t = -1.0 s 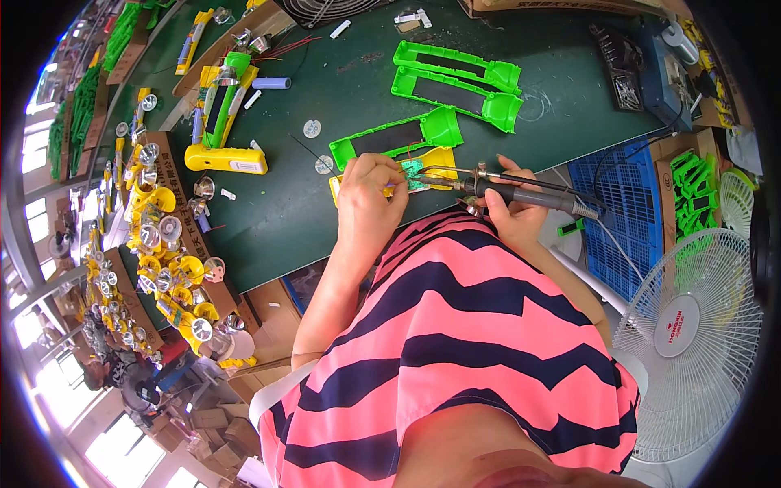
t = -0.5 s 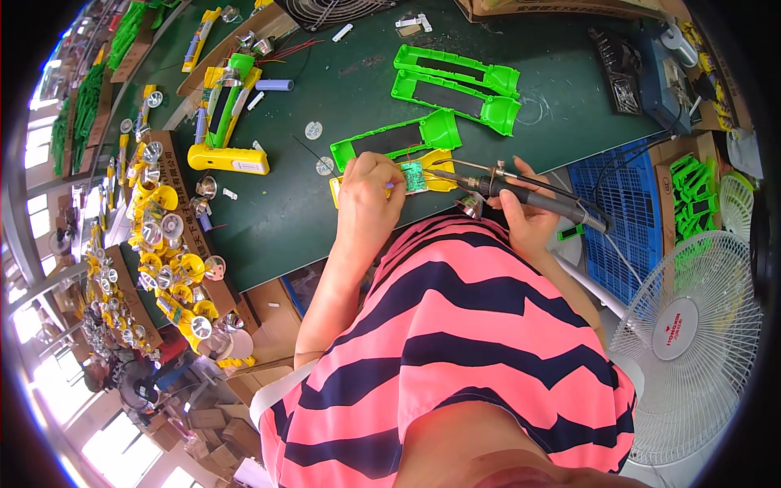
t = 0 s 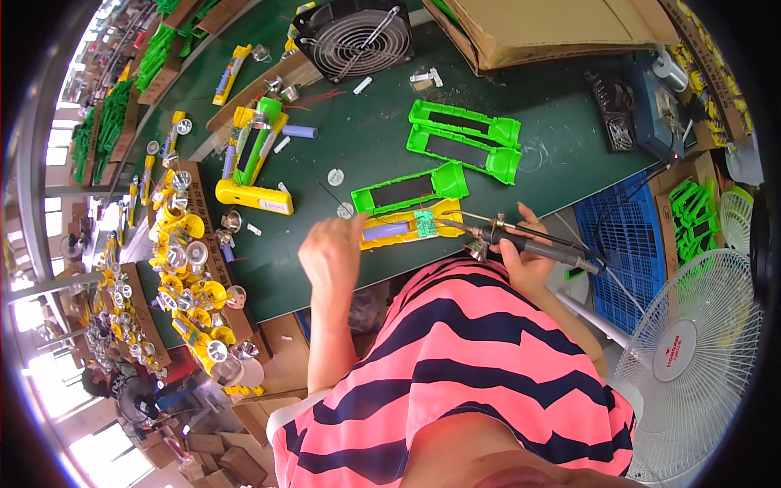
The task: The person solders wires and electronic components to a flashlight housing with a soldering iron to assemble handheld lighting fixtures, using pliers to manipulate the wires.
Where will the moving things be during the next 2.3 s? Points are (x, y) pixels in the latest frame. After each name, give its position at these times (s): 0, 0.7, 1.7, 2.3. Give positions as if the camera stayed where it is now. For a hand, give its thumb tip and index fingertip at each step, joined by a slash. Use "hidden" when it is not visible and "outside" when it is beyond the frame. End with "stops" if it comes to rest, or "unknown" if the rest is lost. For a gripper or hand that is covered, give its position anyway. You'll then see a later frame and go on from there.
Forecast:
soldering iron: (527, 245) (522, 243) (530, 233) (510, 174)
left hand: (358, 227)/(350, 236) (406, 247)/(419, 232) (408, 247)/(418, 231) (353, 194)/(355, 176)
right hand: (499, 242)/(509, 229) (498, 244)/(504, 228) (507, 235)/(512, 217) (507, 180)/(505, 159)

